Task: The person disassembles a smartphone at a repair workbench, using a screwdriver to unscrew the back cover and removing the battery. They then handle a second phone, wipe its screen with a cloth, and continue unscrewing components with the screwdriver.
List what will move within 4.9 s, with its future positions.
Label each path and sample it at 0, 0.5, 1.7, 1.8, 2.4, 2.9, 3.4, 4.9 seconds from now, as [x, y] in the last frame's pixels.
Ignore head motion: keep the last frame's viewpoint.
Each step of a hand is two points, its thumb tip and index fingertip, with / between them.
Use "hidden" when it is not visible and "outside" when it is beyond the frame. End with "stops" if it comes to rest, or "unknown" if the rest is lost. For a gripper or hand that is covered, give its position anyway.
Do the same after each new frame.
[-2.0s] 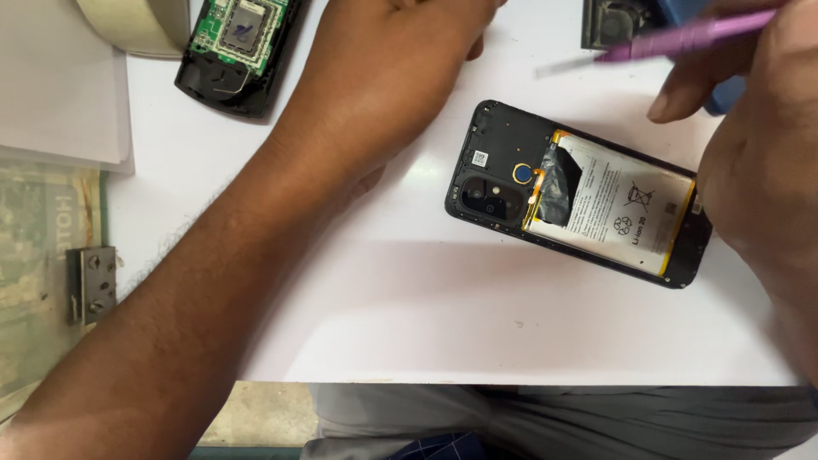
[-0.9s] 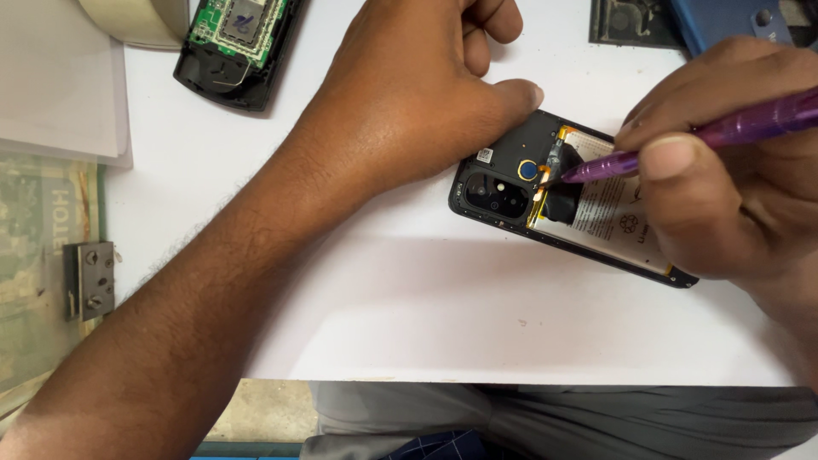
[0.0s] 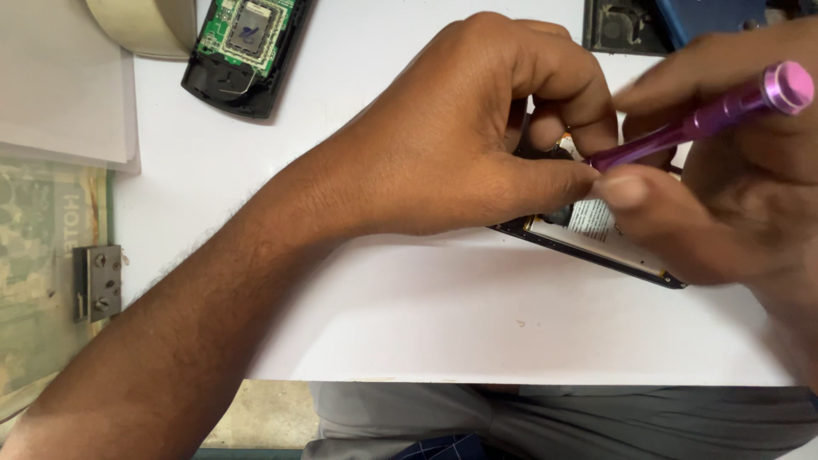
purple precision screwdriver: [693, 126] [720, 183] outside outside outside outside outside [805, 100]
left hand: [581, 184]/[572, 160] [620, 246]/[606, 221] [704, 273]/[676, 236] [714, 274]/[684, 237] [712, 254]/[694, 222] [725, 259]/[711, 229] [708, 263]/[718, 234] [577, 25]/[546, 59]
right hand: [604, 154]/[635, 121] [604, 211]/[668, 151] [700, 229]/[744, 188] [695, 236]/[759, 195] [760, 212]/[750, 167] [690, 224]/[725, 191] [682, 219]/[783, 188] [800, 146]/[771, 109]

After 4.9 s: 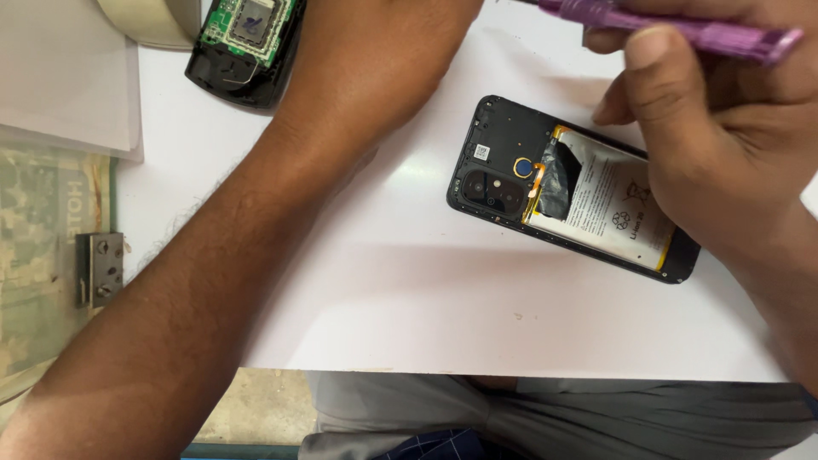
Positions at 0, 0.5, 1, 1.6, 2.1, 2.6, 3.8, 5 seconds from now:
purple precision screwdriver: [665, 28] [718, 35] [740, 38] [738, 35] [727, 42] [722, 43] [640, 66] [603, 118]
left hand: outside outside/[512, 14] outside/[521, 19] outside/[511, 35] outside/[516, 33] outside/[516, 43] [462, 25]/[458, 37] [429, 125]/[438, 129]
right hand: [661, 71]/[642, 39] [733, 86]/[695, 50] [757, 103]/[716, 54] [763, 79]/[715, 49] [764, 103]/[711, 63] [755, 112]/[709, 69] [696, 126]/[651, 92] [604, 121]/[603, 102]

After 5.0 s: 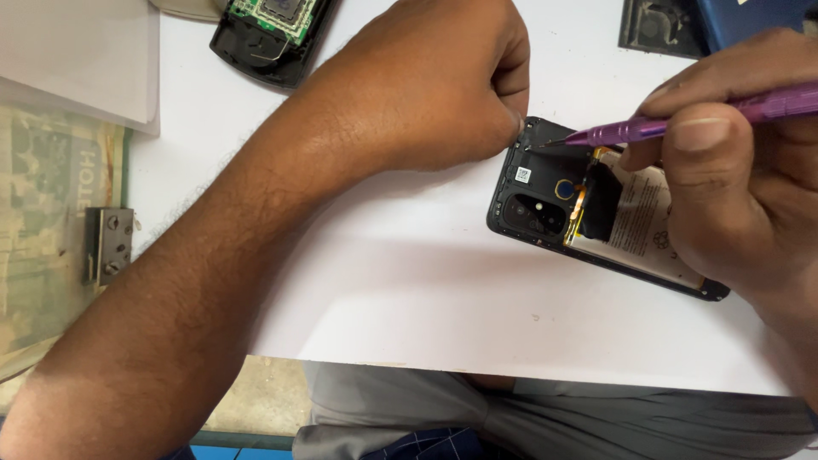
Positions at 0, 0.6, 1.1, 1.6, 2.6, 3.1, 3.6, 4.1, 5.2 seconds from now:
purple precision screwdriver: [684, 123] [680, 126] [677, 120] [679, 123] [700, 116] [681, 46] [687, 52] [685, 62] [705, 89]
left hand: [478, 122]/[489, 126] [477, 119]/[485, 120] [478, 119]/[489, 121] [483, 119]/[493, 119] [590, 167]/[573, 129] [586, 145]/[568, 110] [603, 142]/[594, 100] [611, 147]/[591, 108] [593, 163]/[570, 112]
right hand: [690, 127]/[679, 106] [671, 136]/[664, 112] [675, 125]/[672, 97] [673, 130]/[673, 104] [614, 137]/[674, 106] [663, 80]/[650, 56] [666, 96]/[651, 65] [598, 105]/[629, 84] [618, 130]/[610, 97]

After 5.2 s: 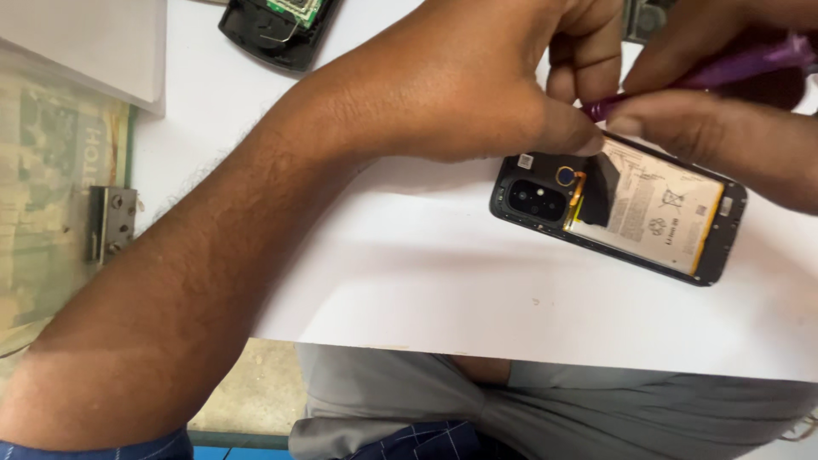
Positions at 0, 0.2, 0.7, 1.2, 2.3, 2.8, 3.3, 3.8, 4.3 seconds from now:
purple precision screwdriver: [697, 80] [639, 94] [585, 110] hidden [610, 106] [606, 107] [603, 109] [629, 80] [661, 44]
left hand: [589, 152]/[567, 101] [544, 158]/[547, 89] [508, 193]/[542, 102] [508, 192]/[535, 94] [511, 194]/[549, 99] [512, 195]/[517, 104] [512, 197]/[494, 123] [510, 192]/[492, 124] [495, 192]/[471, 125]
right hand: [613, 121]/[605, 89] [630, 127]/[616, 106] [620, 93]/[576, 84] [603, 111]/[623, 94] [649, 103]/[591, 88] [617, 127]/[668, 112] [613, 128]/[635, 96] [621, 127]/[664, 105] [639, 60]/[651, 37]

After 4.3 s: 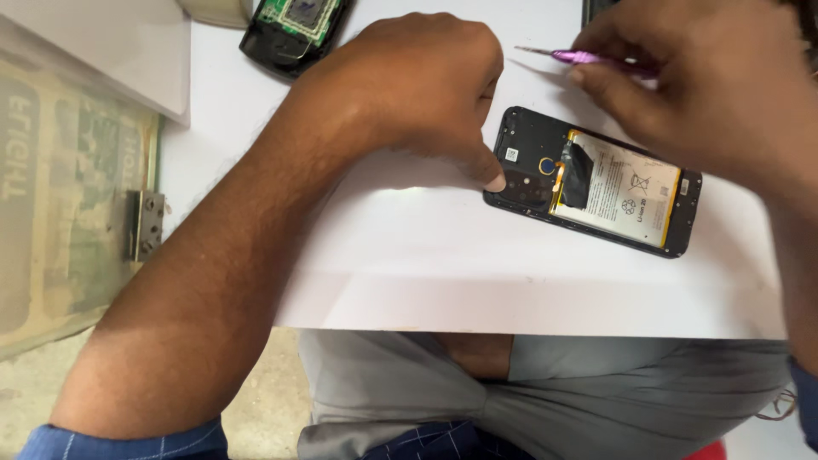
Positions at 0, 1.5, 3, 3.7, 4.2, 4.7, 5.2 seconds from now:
purple precision screwdriver: [601, 60] [541, 75] [532, 54] stops
blue phone back cover: hidden [656, 47] hidden [549, 57] [561, 54] [590, 49] [613, 174]
left hand: [474, 190]/[448, 134] [470, 71]/[461, 62] unknown
right hand: [582, 74]/[590, 55] [613, 52]/[649, 45] [564, 194]/[571, 132] [605, 74]/[584, 79] [619, 61]/[640, 39] [580, 140]/outside [622, 261]/[654, 130]

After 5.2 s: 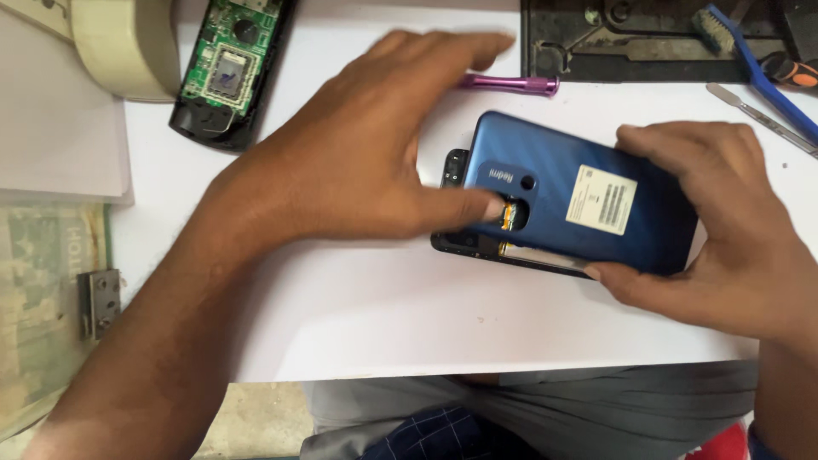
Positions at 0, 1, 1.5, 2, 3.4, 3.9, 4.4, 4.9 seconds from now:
black smartphone body with battery: [537, 250] [537, 250] [537, 250] hidden hidden hidden [558, 140] [517, 136]
blue phone back cover: [582, 194] [549, 229] [547, 224] [542, 212] [533, 208] [539, 191] [558, 133] [521, 134]
left hand: [479, 207]/[491, 41] [428, 264]/[462, 163] [430, 260]/[448, 180] [419, 206]/[436, 174] [426, 212]/[451, 166] [444, 236]/[474, 121] [518, 130]/[517, 96] [491, 143]/[491, 114]
right hand: [605, 275]/[629, 141] [581, 307]/[600, 173] [574, 308]/[586, 178] [558, 288]/[571, 175] [513, 286]/[546, 145] [535, 258]/[577, 142] [569, 151]/[606, 114] [518, 146]/[550, 113]

